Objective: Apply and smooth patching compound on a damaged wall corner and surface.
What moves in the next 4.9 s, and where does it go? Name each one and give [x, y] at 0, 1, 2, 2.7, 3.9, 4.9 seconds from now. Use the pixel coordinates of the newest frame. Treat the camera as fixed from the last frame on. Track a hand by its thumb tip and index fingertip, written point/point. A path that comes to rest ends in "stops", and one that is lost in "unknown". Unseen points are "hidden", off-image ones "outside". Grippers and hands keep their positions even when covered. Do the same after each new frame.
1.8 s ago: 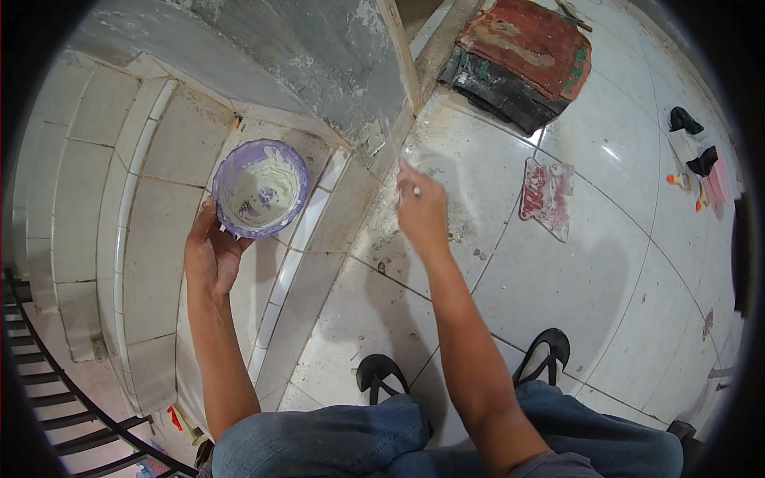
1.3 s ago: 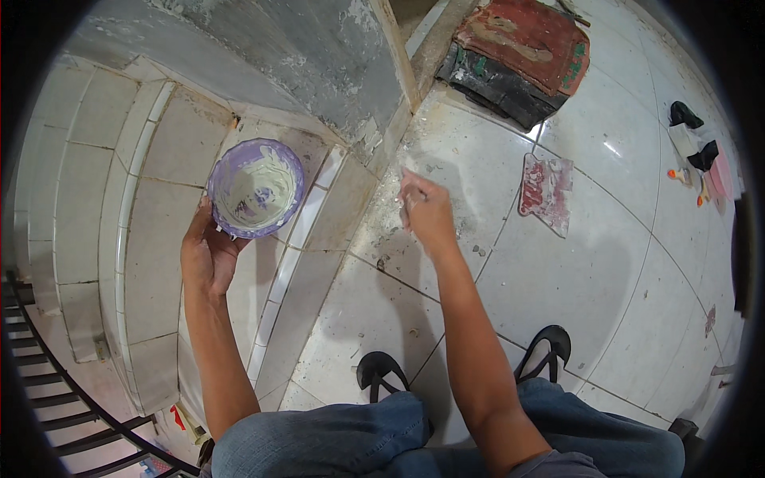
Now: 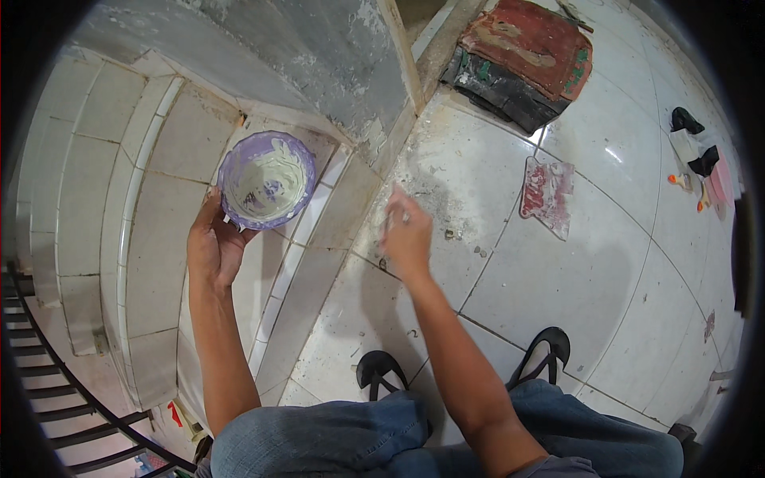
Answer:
purple plastic bowl of compound: [267, 180] [270, 185] [270, 183] [300, 205] [316, 197] [331, 219]
metal putty knife: [394, 197] [394, 162] [408, 167] [405, 210] [352, 220] [328, 208]
left hand: [218, 189]/[233, 180] [220, 196]/[230, 199] [225, 194]/[230, 206] [249, 198]/[259, 207] [269, 197]/[284, 198] [290, 187]/[298, 206]
right hand: [380, 203]/[378, 187] [405, 170]/[396, 168] [412, 171]/[406, 159] [428, 221]/[409, 209] [376, 231]/[367, 240] [377, 208]/[363, 199]

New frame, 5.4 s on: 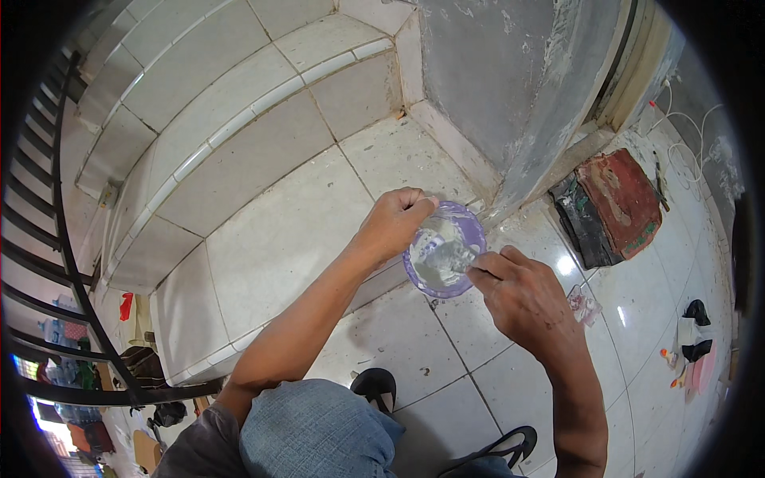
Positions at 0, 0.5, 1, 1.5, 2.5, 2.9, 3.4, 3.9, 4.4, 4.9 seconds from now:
purple plastic bowl of compound: [443, 249] [448, 244] [446, 231] [446, 236] [450, 217] [411, 194] [407, 199] [402, 202] stops
metal putty knife: [455, 259] [454, 258] [476, 242] [483, 247] [452, 239] [484, 249] [507, 247] [514, 230] [509, 230] [507, 227]
left hand: [435, 200]/[421, 219] [445, 202]/[424, 218] [433, 191]/[416, 205] [434, 193]/[418, 207] [408, 181]/[408, 200] [369, 165]/[372, 182] [363, 164]/[366, 186] [361, 166]/[366, 181] [362, 169]/[366, 184] [366, 170]/[369, 185]
right hand: [485, 287]/[482, 282] [485, 295]/[475, 278] [497, 277]/[493, 254] [511, 263]/[511, 248] [456, 274]/[457, 259] [492, 277]/[483, 263] [515, 264]/[505, 260] [527, 240]/[520, 241] [526, 240]/[519, 240] [524, 231]/[519, 238]

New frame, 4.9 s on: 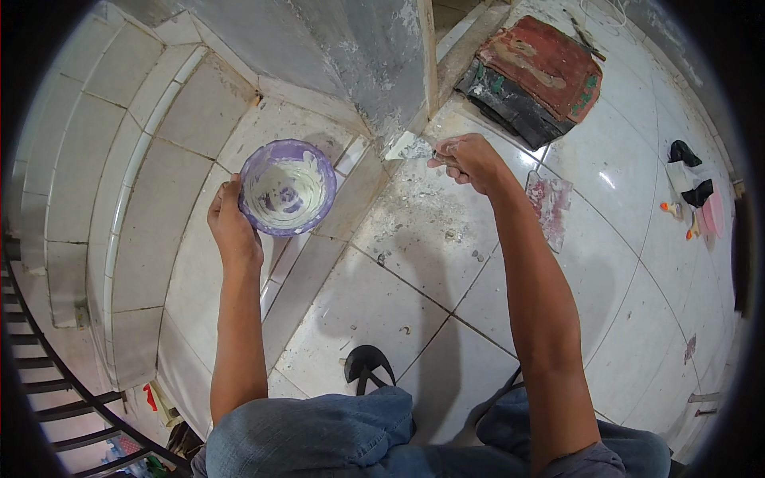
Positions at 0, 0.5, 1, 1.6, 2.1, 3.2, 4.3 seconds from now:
metal putty knife: [417, 148] [397, 121] [433, 153] [424, 155] [420, 151] [399, 140] [397, 139]
right hand: [437, 144]/[437, 154] [404, 79]/[400, 84] [454, 154]/[449, 160] [447, 159]/[440, 160] [441, 155]/[434, 157] [416, 128]/[414, 142] [418, 124]/[413, 133]

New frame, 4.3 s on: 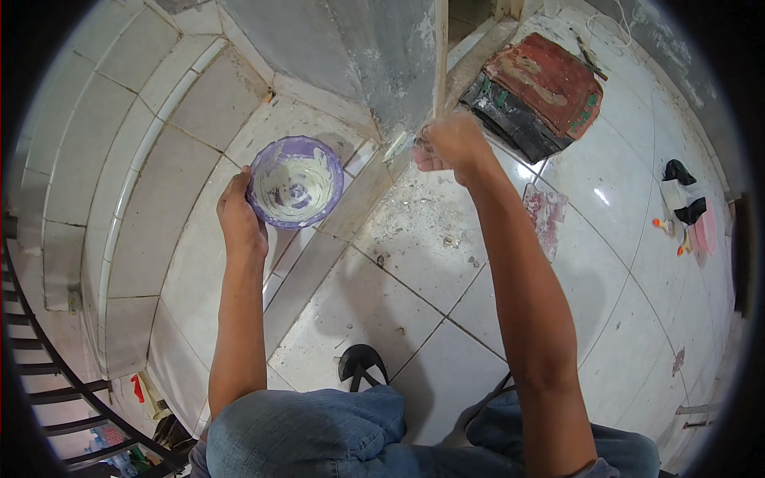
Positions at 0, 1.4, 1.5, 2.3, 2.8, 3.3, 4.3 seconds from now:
purple plastic bowl of compound: [295, 182] [285, 183] [286, 183] [290, 184] [288, 179] [296, 173] [404, 169]
metal putty knife: [404, 145] [436, 125] [442, 141] [425, 143] [439, 132] [441, 151] [474, 131]
left hand: [244, 170]/[254, 175] [234, 170]/[250, 168] [235, 171]/[251, 168] [238, 173]/[252, 174] [240, 173]/[251, 193] [256, 165]/[265, 190] [341, 160]/[371, 142]
right hand: [425, 131]/[419, 140] [465, 129]/[457, 134] [464, 144]/[458, 148] [448, 143]/[445, 149] [451, 162]/[448, 151] [465, 191]/[451, 168] [455, 183]/[462, 153]

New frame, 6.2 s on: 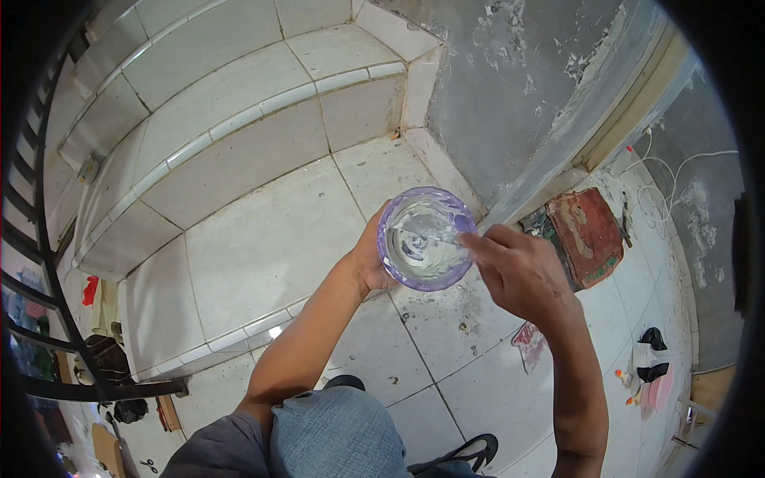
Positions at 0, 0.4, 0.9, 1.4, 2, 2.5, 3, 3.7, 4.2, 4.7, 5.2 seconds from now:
purple plastic bowl of compound: [427, 238] [425, 240] [428, 248] [428, 247] [432, 252] [383, 221] [357, 212] [335, 221] stops
metal putty knife: [440, 237] [427, 237] [432, 272] [484, 247] [507, 261] [492, 274] [485, 268] [571, 315] [569, 317] [555, 322] [536, 317]
red plastic scraper: [528, 343] [528, 343] [528, 343] [528, 343] [528, 343] [528, 343] [528, 343] [528, 343] [528, 343] [504, 348] [487, 348]
left hand: [401, 197]/[445, 213] [396, 197]/[441, 210] [407, 202]/[440, 220] [410, 204]/[442, 225] [405, 210]/[438, 230] [351, 192]/[382, 200] [317, 173]/[338, 186] [388, 223]/[396, 210] [489, 343]/[489, 332] [492, 332]/[488, 315] [483, 327]/[486, 334]
right hand: [485, 263]/[472, 249] [466, 268]/[458, 251] [470, 284]/[462, 269] [515, 283]/[510, 267] [531, 287]/[515, 279] [504, 290]/[494, 288] [500, 284]/[492, 280] [561, 328]/[561, 339] [556, 327]/[553, 335] [545, 331]/[536, 333] [533, 331]/[523, 328]

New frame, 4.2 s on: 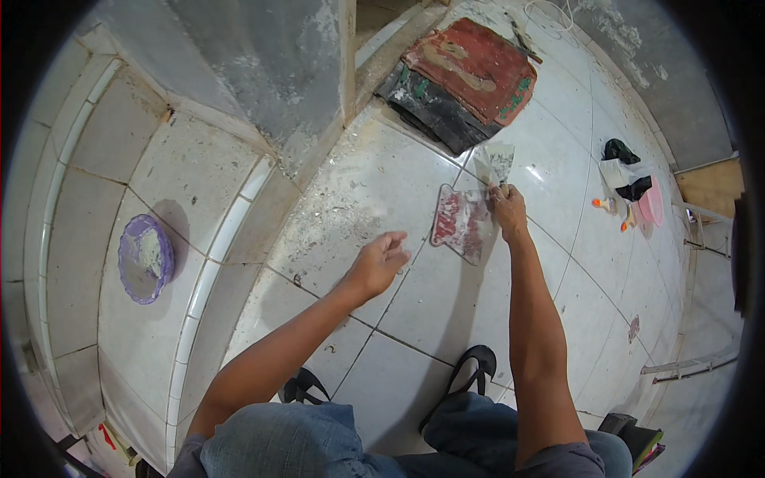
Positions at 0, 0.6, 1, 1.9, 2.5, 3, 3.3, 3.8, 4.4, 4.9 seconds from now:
metal putty knife: [501, 167] [484, 183] [453, 191] [399, 211] [340, 246] [295, 289] [283, 280] [290, 250] [314, 244] [332, 227]
red plastic scraper: [461, 222] [434, 241] [405, 259] [323, 236] [213, 244] [209, 236] [209, 236] [234, 286] [263, 296] [257, 299]
left hand: [408, 254]/[405, 236] [407, 236]/[396, 216] [391, 239]/[402, 242] [314, 209]/[324, 191] [292, 218]/[302, 228] [284, 218]/[301, 219] [289, 232]/[302, 218] [281, 217]/[317, 227] [298, 230]/[317, 242] [294, 246]/[313, 263]
right hand: [491, 186]/[493, 196] [476, 199]/[469, 205] [457, 209]/[445, 211] [415, 248]/[423, 231] [375, 273]/[371, 248] [327, 318]/[319, 294] [320, 317]/[309, 291] [330, 290]/[319, 261] [350, 276]/[345, 251] [364, 254]/[361, 233]

